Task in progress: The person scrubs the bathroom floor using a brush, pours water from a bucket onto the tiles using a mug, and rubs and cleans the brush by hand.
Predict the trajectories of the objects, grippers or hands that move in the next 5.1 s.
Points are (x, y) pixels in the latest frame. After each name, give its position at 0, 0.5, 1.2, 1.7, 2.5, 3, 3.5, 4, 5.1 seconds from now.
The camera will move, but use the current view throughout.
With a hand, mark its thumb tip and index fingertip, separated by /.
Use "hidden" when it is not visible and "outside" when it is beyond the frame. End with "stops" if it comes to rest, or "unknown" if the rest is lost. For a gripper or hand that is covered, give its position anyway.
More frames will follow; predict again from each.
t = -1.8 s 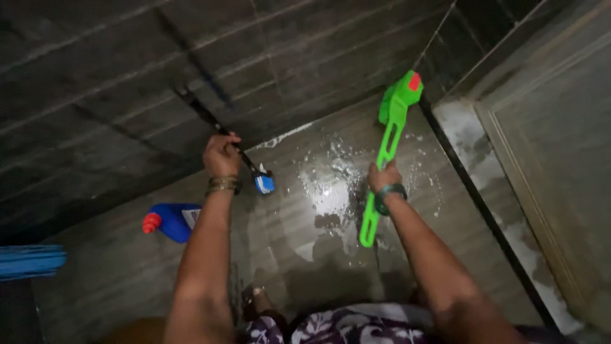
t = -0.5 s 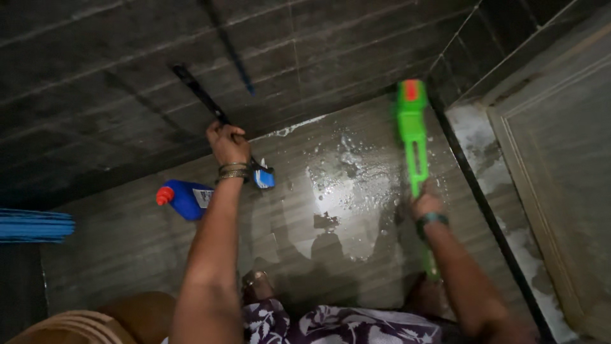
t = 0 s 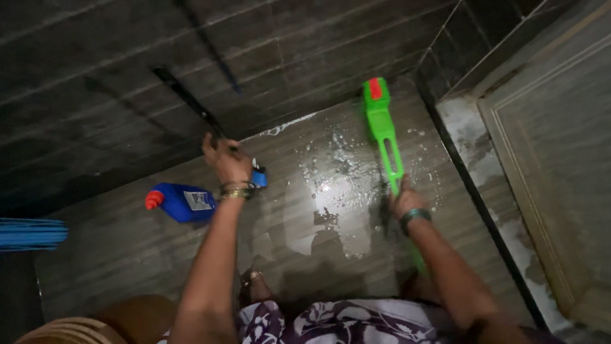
green long-handled scrub brush: (390, 156) (417, 158) (369, 182) (391, 146) (340, 149) (348, 149) (309, 150) (332, 151) (397, 171)
black toilet brush with blue bristles: (214, 128) (230, 127) stops
left hand: (235, 153)/(234, 143) (292, 197)/(293, 185) (318, 218)/(316, 208) (335, 211)/(330, 211) (302, 222)/(301, 219) (306, 217)/(301, 213) (266, 217)/(261, 214) (291, 217)/(290, 222) (334, 214)/(335, 225)
right hand: (391, 194)/(407, 175) (403, 185)/(422, 176) (366, 213)/(387, 198) (376, 156)/(382, 161) (315, 169)/(326, 160) (330, 168)/(341, 154) (287, 183)/(291, 171) (316, 180)/(317, 158) (362, 195)/(368, 179)

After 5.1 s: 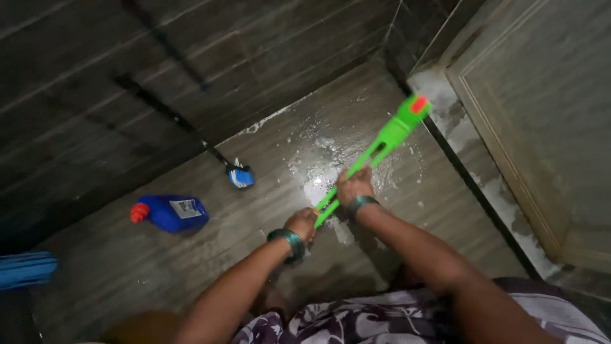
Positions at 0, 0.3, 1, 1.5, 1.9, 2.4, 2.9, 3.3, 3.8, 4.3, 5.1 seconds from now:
green long-handled scrub brush: (372, 157) (356, 110) (336, 125) (276, 170) (286, 165) (350, 115) (369, 157) (339, 170) (338, 180) (296, 190) (278, 185)
left hand: (317, 209)/(320, 220) (318, 178)/(321, 188) (307, 201)/(304, 206) (252, 246)/(254, 251) (278, 245)/(278, 249) (323, 184)/(318, 188) (322, 206)/(321, 214) (279, 215)/(276, 213) (270, 225)/(278, 224) (216, 222)/(223, 226) (203, 235)/(199, 225)
right hand: (343, 186)/(346, 169) (335, 148)/(332, 130) (322, 172)/(318, 153) (264, 205)/(259, 186) (281, 202)/(276, 182) (334, 152)/(334, 134) (342, 183)/(347, 165) (332, 181)/(326, 163) (333, 185)/(330, 181) (305, 189)/(300, 177) (295, 185)/(281, 172)

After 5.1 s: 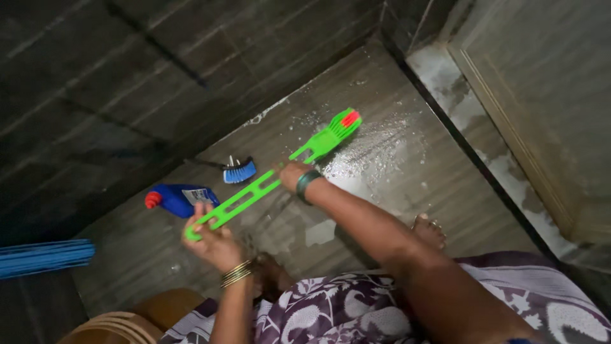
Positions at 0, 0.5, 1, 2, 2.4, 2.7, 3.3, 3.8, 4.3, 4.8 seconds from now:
green long-handled scrub brush: (277, 175) (287, 182) (340, 172) (270, 198) (364, 157) (326, 164) (335, 153) (320, 168) (307, 172) (318, 160)
left hand: (203, 222)/(199, 213) (224, 236)/(220, 226) (282, 223)/(278, 213) (182, 233)/(174, 222) (304, 209)/(301, 198) (265, 208)/(260, 195) (290, 200)/(282, 187) (275, 203)/(270, 200) (257, 208)/(265, 200) (303, 207)/(298, 207)
right hand: (295, 175)/(282, 163) (302, 183)/(287, 168) (349, 171)/(331, 162) (294, 195)/(282, 178) (370, 166)/(356, 147) (342, 170)/(324, 150) (345, 159)/(334, 141) (328, 169)/(324, 154) (317, 173)/(310, 159) (323, 158)/(315, 148)

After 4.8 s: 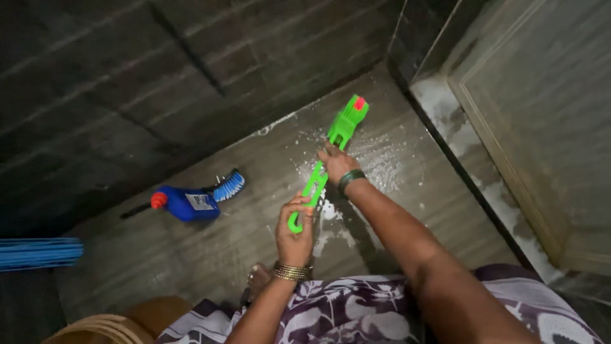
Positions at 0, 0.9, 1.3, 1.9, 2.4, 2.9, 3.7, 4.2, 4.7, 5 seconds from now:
green long-handled scrub brush: (324, 164) (363, 152) (325, 173) (363, 168) (345, 142) (367, 103) (346, 115) (365, 144) (341, 164) (270, 185)
left hand: (309, 208)/(303, 208) (303, 169)/(314, 174) (252, 188)/(271, 197) (313, 179)/(323, 191) (322, 183)/(325, 194) (350, 128)/(345, 141) (305, 155)/(311, 155) (305, 148)/(312, 162) (279, 168)/(284, 172) (182, 201)/(196, 213)
right hand: (328, 164)/(320, 154) (362, 153)/(357, 144) (330, 184)/(328, 167) (362, 173)/(359, 158) (342, 151)/(337, 136) (361, 112)/(357, 97) (341, 121)/(338, 113) (359, 140)/(362, 138) (338, 165)/(342, 167) (265, 184)/(268, 180)

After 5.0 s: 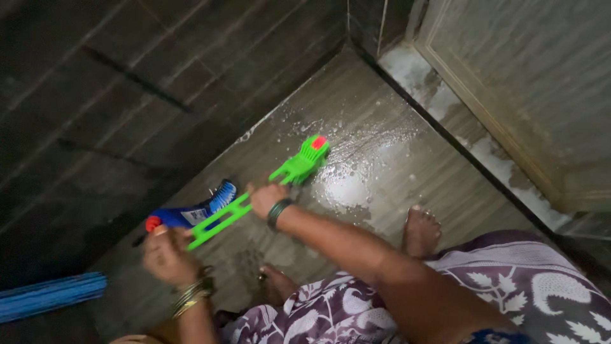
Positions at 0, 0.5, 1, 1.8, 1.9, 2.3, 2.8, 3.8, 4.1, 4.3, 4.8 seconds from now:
green long-handled scrub brush: (258, 194) (316, 164) (310, 123) (269, 160) (282, 142) (275, 190) (337, 130) (310, 158) (310, 145) (326, 110) (304, 112)
left hand: (168, 223)/(185, 232) (259, 196)/(269, 203) (270, 153)/(277, 151) (232, 192)/(242, 196) (251, 175)/(260, 184) (212, 215)/(230, 225) (285, 149)/(295, 159) (280, 202)/(280, 212) (280, 194)/(281, 200) (313, 163)/(312, 167) (294, 164)/(294, 168)
right hand: (255, 193)/(258, 188) (319, 171)/(313, 155) (317, 133)/(316, 125) (275, 163)/(273, 151) (290, 154)/(287, 140) (287, 195)/(282, 178) (337, 146)/(333, 126) (310, 171)/(306, 156) (295, 184)/(292, 167) (317, 149)/(314, 139) (295, 152)/(289, 139)

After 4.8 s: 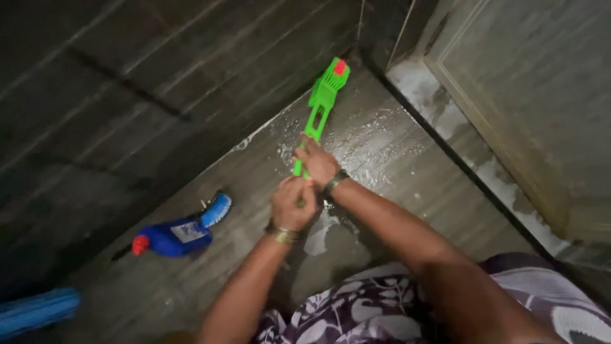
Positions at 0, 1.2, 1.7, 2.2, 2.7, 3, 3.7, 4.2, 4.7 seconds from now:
green long-handled scrub brush: (315, 127) (336, 109) (361, 169) (273, 221) (351, 175) (277, 204) (275, 203) (348, 180) (337, 167)
left hand: (308, 185)/(307, 188) (300, 172)/(293, 167) (305, 212)/(302, 204) (184, 249)/(188, 252) (270, 222)/(267, 213) (190, 227)/(190, 218) (182, 221)/(185, 214) (266, 209)/(264, 201) (266, 216)/(255, 201)
right hand: (302, 165)/(297, 153) (317, 147)/(314, 133) (342, 182)/(340, 170) (286, 221)/(274, 210) (347, 184)/(336, 169) (295, 205)/(284, 190) (297, 206)/(286, 187) (349, 186)/(337, 165) (345, 176)/(331, 159)

